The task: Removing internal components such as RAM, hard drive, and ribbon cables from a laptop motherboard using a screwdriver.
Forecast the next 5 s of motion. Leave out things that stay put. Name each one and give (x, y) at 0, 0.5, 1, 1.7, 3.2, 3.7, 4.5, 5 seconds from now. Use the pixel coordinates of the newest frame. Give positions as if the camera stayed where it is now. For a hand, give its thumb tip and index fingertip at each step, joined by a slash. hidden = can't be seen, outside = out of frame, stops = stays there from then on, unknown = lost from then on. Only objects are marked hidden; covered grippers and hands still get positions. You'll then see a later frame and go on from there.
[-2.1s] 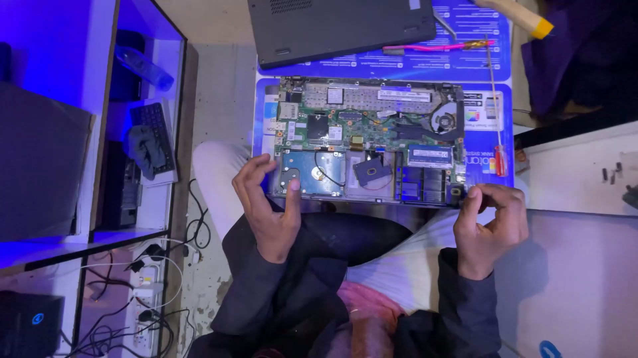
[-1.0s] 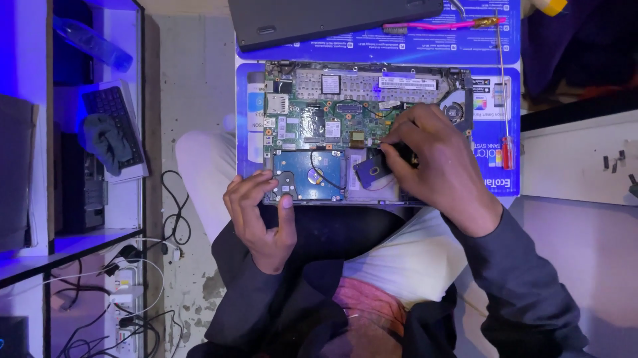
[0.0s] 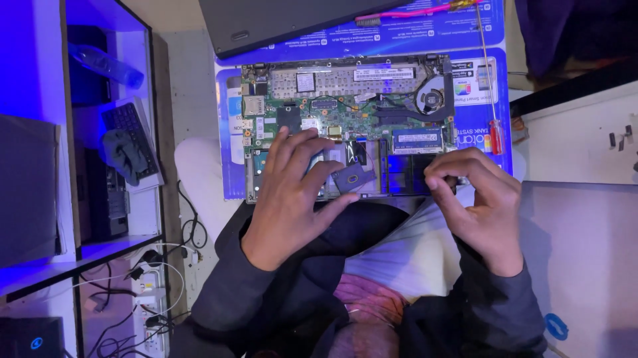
left hand: (358, 196)/(340, 167) (341, 186)/(335, 168) (347, 190)/(338, 165) (345, 197)/(336, 170) (341, 195)/(333, 171) (319, 157)/(312, 133) (330, 137)/(326, 126) (319, 134)/(327, 126)
right hand: (428, 172)/(432, 180) (349, 150)/(361, 141) (360, 139)/(364, 145) (350, 141)/(356, 137) (377, 133)/(380, 138) (378, 166)/(387, 170) (350, 148)/(350, 128) (350, 146)/(351, 131)

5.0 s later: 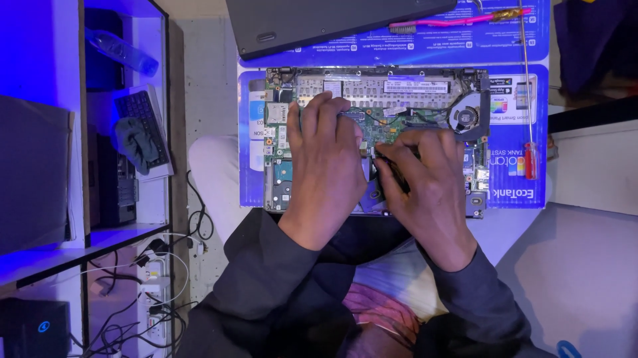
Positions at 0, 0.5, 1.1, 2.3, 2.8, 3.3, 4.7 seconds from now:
left hand: (346, 145)/(356, 138) (344, 154)/(356, 142) (358, 178)/(368, 166) (416, 277)/(409, 268) (426, 244)/(417, 237) (421, 171)/(426, 156) (424, 170)/(424, 147)
right hand: (378, 161)/(380, 145) (379, 159)/(380, 155) (382, 167)/(381, 164) (536, 151)/(556, 146) (525, 154)/(547, 145) (539, 160)/(557, 149) (506, 173)/(514, 154)

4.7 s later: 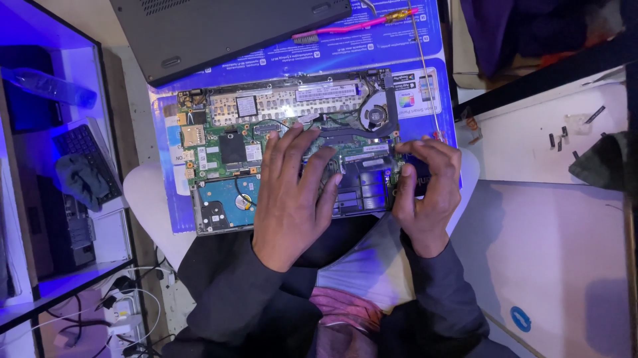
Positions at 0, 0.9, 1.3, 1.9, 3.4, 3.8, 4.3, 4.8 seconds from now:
blue RAM stick: (365, 159) (371, 198) (365, 216) (503, 9) outside outside (484, 180) (613, 322)
paintbrush with wooden handle: outside outside outside outside outside outside (518, 263) outside
dark green cloth: (605, 162) (605, 162) (605, 162) (605, 162) (605, 162) (605, 162) (605, 162) outside
left hand: (338, 172)/(334, 150) (374, 220)/(360, 198) (362, 252)/(352, 225) (271, 261)/(270, 250) (178, 233)/(184, 229) (156, 227)/(165, 225) (448, 289)/(428, 190) outside
right hand: (408, 164)/(413, 146) (408, 176)/(394, 166) (378, 229)/(377, 216) (513, 28)/(531, 13) outside outside (445, 213)/(484, 196) (552, 316)/(633, 352)

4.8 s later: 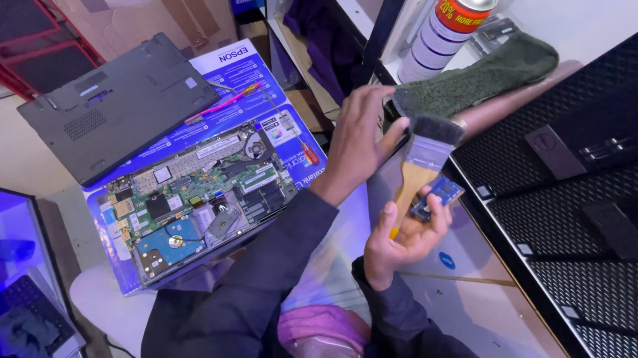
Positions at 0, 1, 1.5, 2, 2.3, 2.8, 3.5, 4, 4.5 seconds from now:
blue RAM stick: (439, 197) (440, 240) (417, 222) (407, 209) (414, 206) (419, 202) (429, 215) (417, 207) (410, 189)
paintbrush with wooden handle: (419, 169) (419, 213) (394, 198) (383, 189) (393, 184) (391, 178) (401, 189) (387, 183) (380, 165)
dark green cloth: (474, 85) (536, 20) hidden hidden hidden hidden hidden hidden outside
white and orange spray can: (444, 35) (444, 35) (444, 35) (444, 35) (444, 35) (444, 35) (479, 52) (485, 60) (485, 60)
left hand: (409, 119)/(394, 88) (518, 23)/outside unknown
right hand: (395, 204)/(439, 200) (396, 241)/(432, 240) (379, 232)/(409, 223) (371, 222)/(401, 209) (376, 219)/(408, 205) (378, 215)/(417, 200) (385, 225)/(427, 213) (377, 218)/(417, 205) (373, 201)/(411, 188)

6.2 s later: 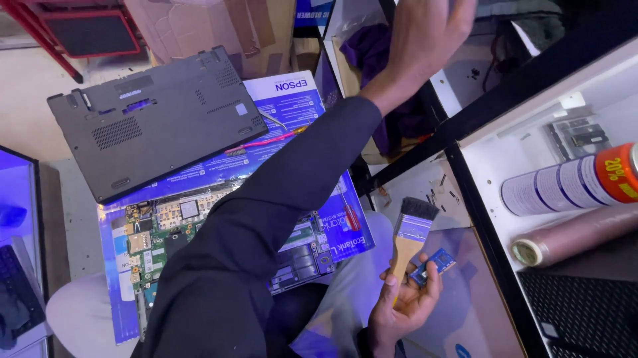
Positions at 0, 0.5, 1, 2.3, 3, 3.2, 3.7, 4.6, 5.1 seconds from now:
blue RAM stick: (433, 267) (447, 285) (469, 340) (446, 215) outside (534, 24) hidden hidden hidden
paintbrush with wooden handle: (409, 245) (438, 274) (477, 349) (517, 345) (454, 264) (443, 258) (429, 283) (347, 285) (331, 102)
dark green cloth: (533, 30) hidden hidden (519, 225) stops
right hand: (394, 277)/(433, 266) (405, 293)/(446, 282) (419, 343)/(464, 337) (448, 304)/(458, 231) (423, 284)/(438, 248) (420, 280)/(435, 246) (409, 287)/(413, 261) (363, 253)/(382, 235) (336, 97)/(339, 83)

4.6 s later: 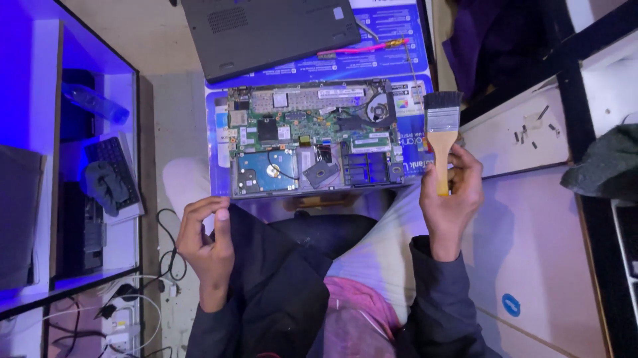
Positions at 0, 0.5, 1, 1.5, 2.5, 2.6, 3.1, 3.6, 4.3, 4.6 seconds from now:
paintbrush with wooden handle: (442, 139) outside (383, 1) (364, 18) (364, 18) (364, 18) (364, 18) (364, 18) (364, 18) hidden
left hand: (221, 211)/(226, 210) (219, 201)/(225, 201) (211, 194)/(217, 194) (208, 189)/(213, 187) (217, 191)/(220, 191) (224, 189)/(225, 186) (266, 192)/(255, 165) (276, 186)/(256, 150) (267, 152)/(262, 152) (265, 143)/(261, 143)
right hand: (436, 163)/(459, 148) (439, 3)/outside (415, 21)/(428, 2) (445, 156)/(447, 154) (338, 185)/(342, 183) (317, 186)/(320, 184) (289, 178)/(296, 172) (294, 175)/(293, 161) (300, 159)/(301, 154) (290, 167)/(285, 153)

